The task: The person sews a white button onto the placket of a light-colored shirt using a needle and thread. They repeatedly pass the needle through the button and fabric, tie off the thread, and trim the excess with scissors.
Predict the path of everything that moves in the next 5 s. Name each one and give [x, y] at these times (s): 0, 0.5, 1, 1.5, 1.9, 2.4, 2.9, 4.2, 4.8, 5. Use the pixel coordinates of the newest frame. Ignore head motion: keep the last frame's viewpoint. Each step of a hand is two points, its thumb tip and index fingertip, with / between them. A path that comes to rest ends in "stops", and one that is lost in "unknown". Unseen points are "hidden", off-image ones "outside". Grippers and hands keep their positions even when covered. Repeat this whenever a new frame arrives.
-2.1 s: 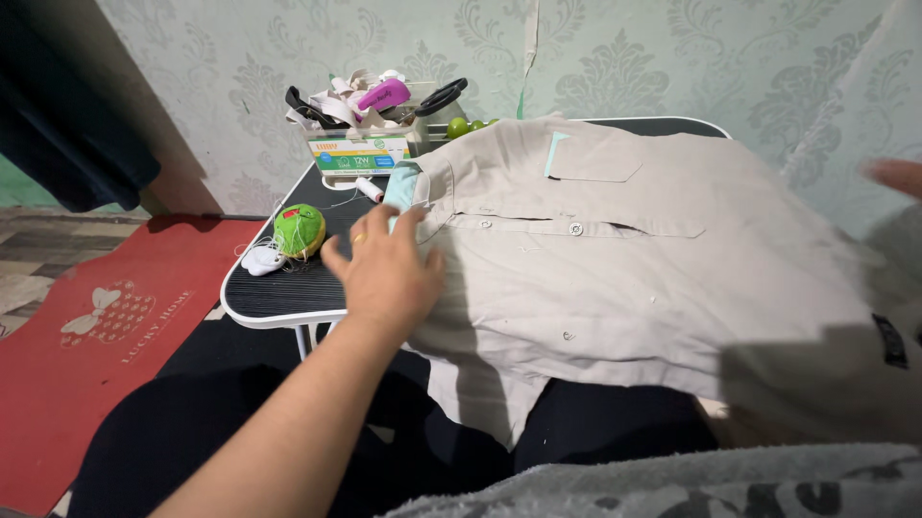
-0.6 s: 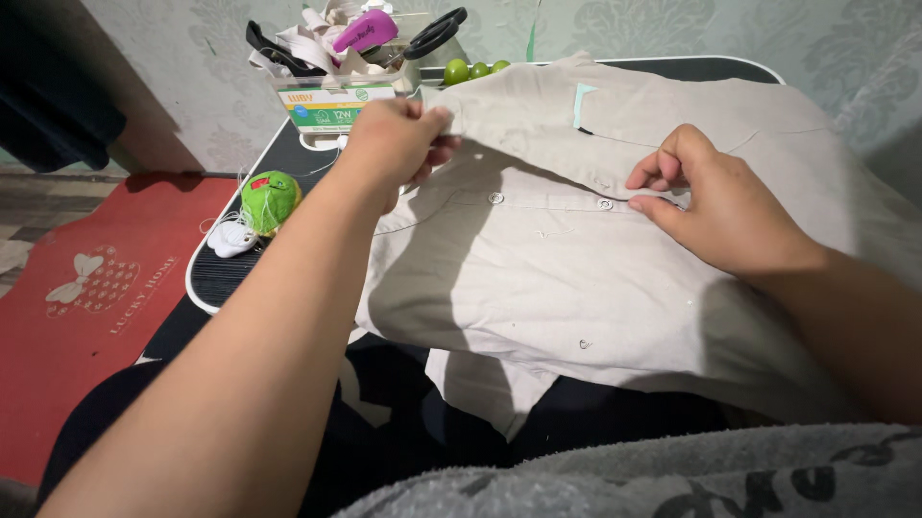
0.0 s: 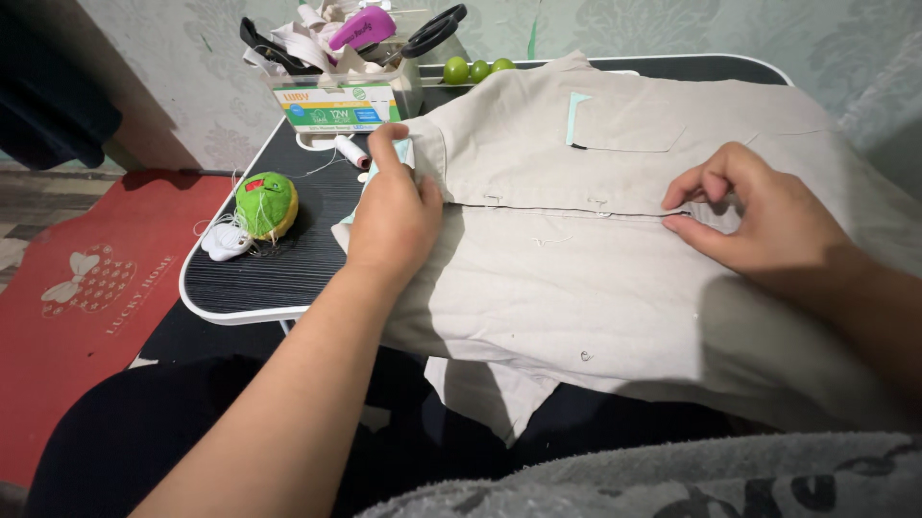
light grey button-up shirt: [634, 237] [631, 233] [627, 231] [633, 233] [621, 229] [611, 229] [603, 238] stops
left hand: [426, 184]/[396, 136] [413, 172]/[385, 149] [418, 194]/[392, 154] [394, 168]/[380, 139] [432, 258]/[406, 218] [459, 260]/[423, 191] [447, 220]/[435, 204] [445, 175]/[451, 198] [451, 184]/[458, 187] [467, 206]/[449, 194]
right hand: [673, 225]/[718, 203] [689, 213]/[735, 202] [690, 223]/[736, 208] [703, 221]/[743, 206] [561, 187]/[584, 152] [478, 181]/[507, 163] [482, 177]/[510, 161] [484, 167]/[515, 146] [491, 173]/[517, 150] [490, 173]/[515, 152]

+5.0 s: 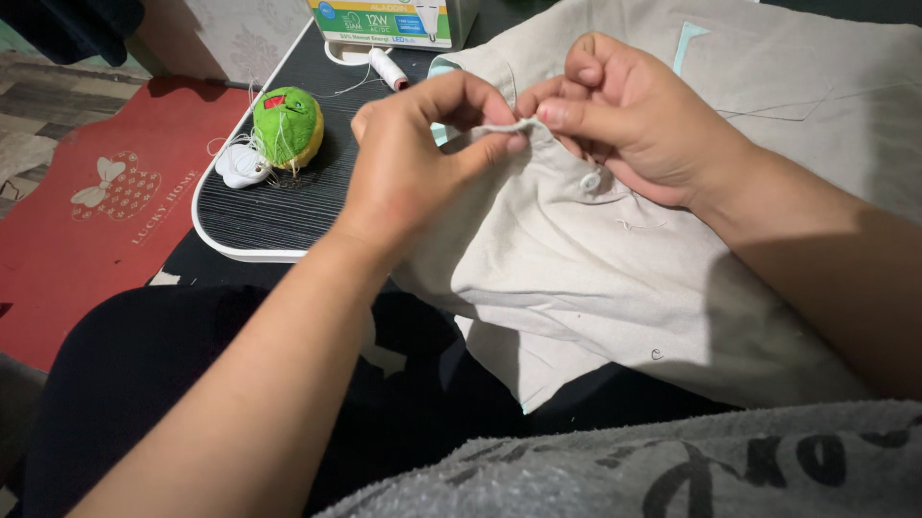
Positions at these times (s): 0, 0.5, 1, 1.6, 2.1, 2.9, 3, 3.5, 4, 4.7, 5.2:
light grey button-up shirt: [681, 199] [676, 203] [681, 200] [675, 201] [675, 199] [671, 202] [670, 202] [663, 196] stops
sewing needle with white thread: hidden hidden hidden hidden hidden hidden hidden hidden [580, 103] [588, 98] [600, 97]
left hand: [522, 146]/[501, 130] [516, 169]/[495, 164] [505, 140]/[500, 131] [476, 116]/[484, 136] [501, 141]/[492, 129] [487, 136]/[471, 124] [467, 136]/[457, 118] [398, 111]/[389, 113] [539, 156]/[543, 136] [482, 145]/[472, 144] [439, 144]/[432, 133]
right hand: [552, 109]/[586, 86] [535, 158]/[564, 124] [600, 85]/[609, 87] [537, 130]/[558, 100] [539, 120]/[566, 95] [527, 134]/[561, 105] [529, 134]/[561, 105] [538, 105]/[581, 80] [583, 73]/[615, 48] [597, 69]/[621, 50] [610, 59]/[631, 47]

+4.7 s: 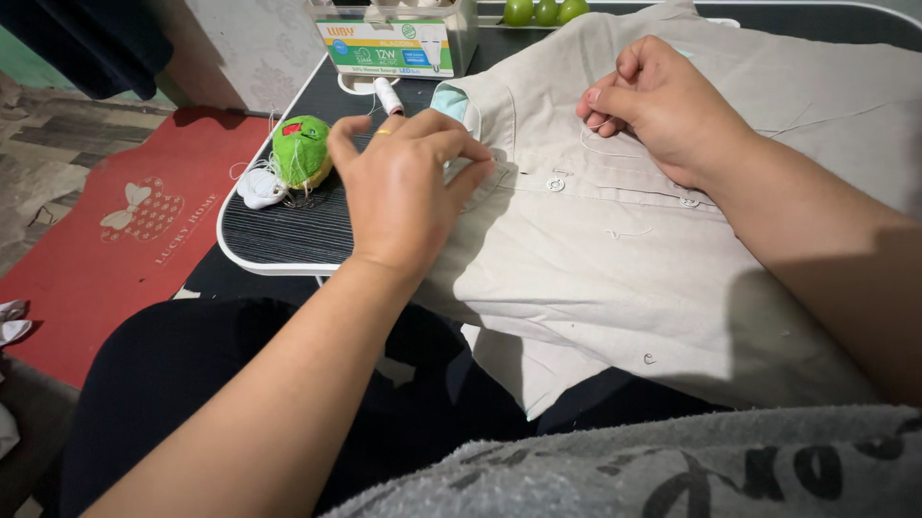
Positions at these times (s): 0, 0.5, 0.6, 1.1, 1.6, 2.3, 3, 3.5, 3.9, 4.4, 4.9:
small white button: [410, 133] [410, 133] [410, 133] [487, 177] [492, 191] [503, 126] [511, 128] [516, 142] stops
sewing needle with white thread: [588, 121] [600, 120] [610, 93] [625, 79] [626, 77] hidden hidden hidden hidden [533, 143] [518, 158]
left hand: [487, 170]/[477, 169] [446, 170]/[439, 160] [462, 180]/[445, 173] [483, 200]/[458, 174] [490, 201]/[461, 171] [504, 138]/[492, 120] [519, 144]/[496, 114] [512, 152]/[502, 134] [513, 147]/[502, 124] [491, 176]/[492, 172] [492, 173]/[490, 174]
right hand: [595, 94]/[618, 76] [607, 85]/[627, 73] [624, 65]/[628, 65] [644, 45]/[640, 47] [641, 46]/[638, 48] [540, 109]/[568, 92] [540, 118]/[570, 97] [536, 125]/[565, 98] [571, 87]/[559, 105] [541, 137]/[520, 128] [543, 151]/[522, 151]

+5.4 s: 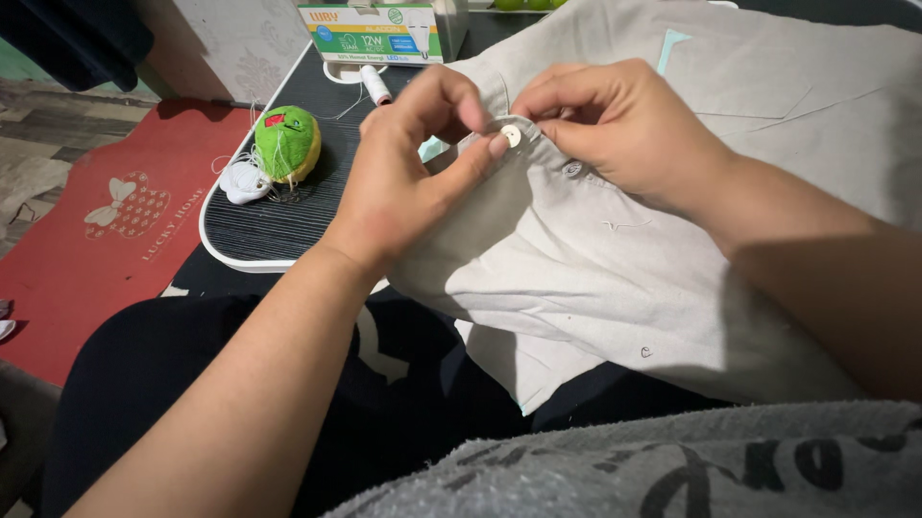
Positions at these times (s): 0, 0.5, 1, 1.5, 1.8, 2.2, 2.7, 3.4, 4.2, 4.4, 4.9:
small white button: [510, 135] [514, 128] [486, 117] [488, 112] [488, 111] [488, 110] [493, 112] [504, 125] [506, 113] [502, 114] [507, 122]
left hand: [508, 148]/[486, 126] [510, 147]/[510, 113] [496, 129]/[488, 124] [495, 123]/[488, 116] [495, 123]/[491, 116] [498, 121]/[494, 115] [502, 126]/[495, 117] [509, 135]/[504, 124] [507, 129]/[501, 106] [507, 130]/[502, 105] [508, 133]/[503, 116]

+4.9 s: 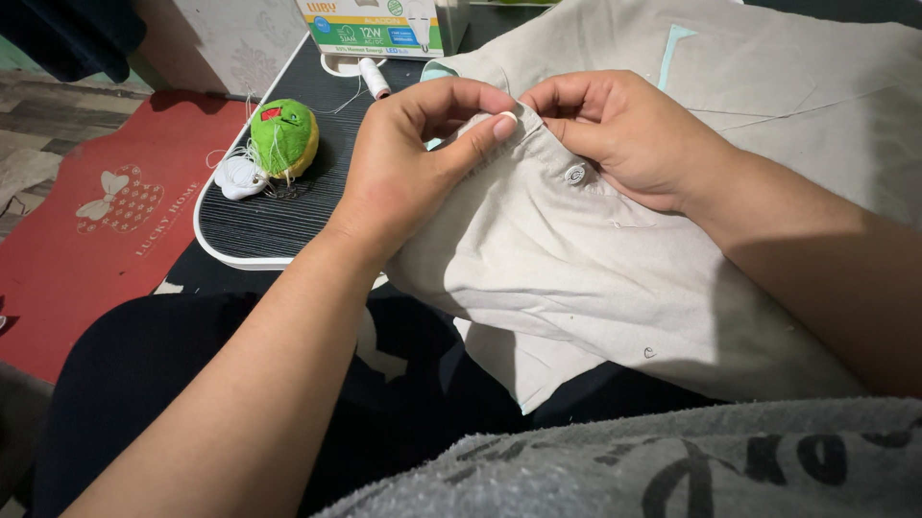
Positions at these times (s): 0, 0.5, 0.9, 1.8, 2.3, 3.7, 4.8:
small white button: [509, 118] [513, 123] [512, 129] [498, 133] [485, 134] stops
sewing needle with white thread: [516, 111] [520, 115] [516, 127] [520, 82] hidden [573, 102] [494, 139]
left hand: [510, 129]/[503, 112] [518, 140]/[508, 117] [521, 149]/[511, 116] [509, 155]/[486, 124] [498, 154]/[477, 128] [493, 156]/[471, 130] [491, 154]/[478, 127]
right hand: [537, 125]/[511, 122] [535, 125]/[511, 122] [540, 112]/[520, 82] [547, 86]/[550, 87] unknown

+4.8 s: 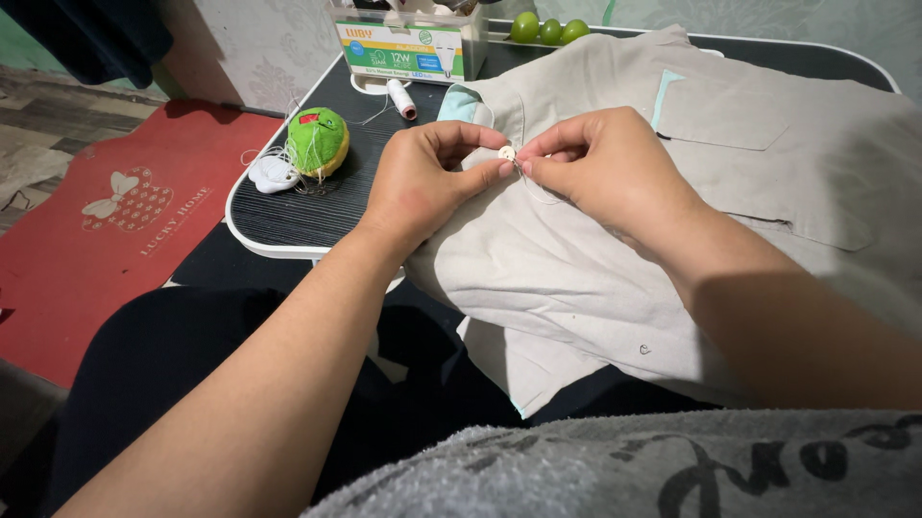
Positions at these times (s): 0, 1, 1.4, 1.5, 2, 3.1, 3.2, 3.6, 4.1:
small white button: [506, 152] [508, 150] [509, 153] [509, 151] hidden [524, 174] [520, 175] [513, 174] [507, 167]
sewing needle with white thread: [516, 158] [515, 156] [513, 157] [513, 156] [513, 145] hidden hidden [521, 154] [630, 56]
left hand: [512, 171]/[501, 147] [501, 157]/[498, 129] [503, 160]/[503, 137] [503, 162]/[503, 137] [504, 164]/[501, 150] [510, 179]/[512, 161] [509, 180]/[511, 163] [508, 171]/[509, 160] [501, 161]/[505, 153]
right hand: [523, 167]/[523, 165] [520, 165]/[522, 164] [521, 166]/[522, 166] [520, 165]/[521, 166] [504, 158]/[523, 134] unknown

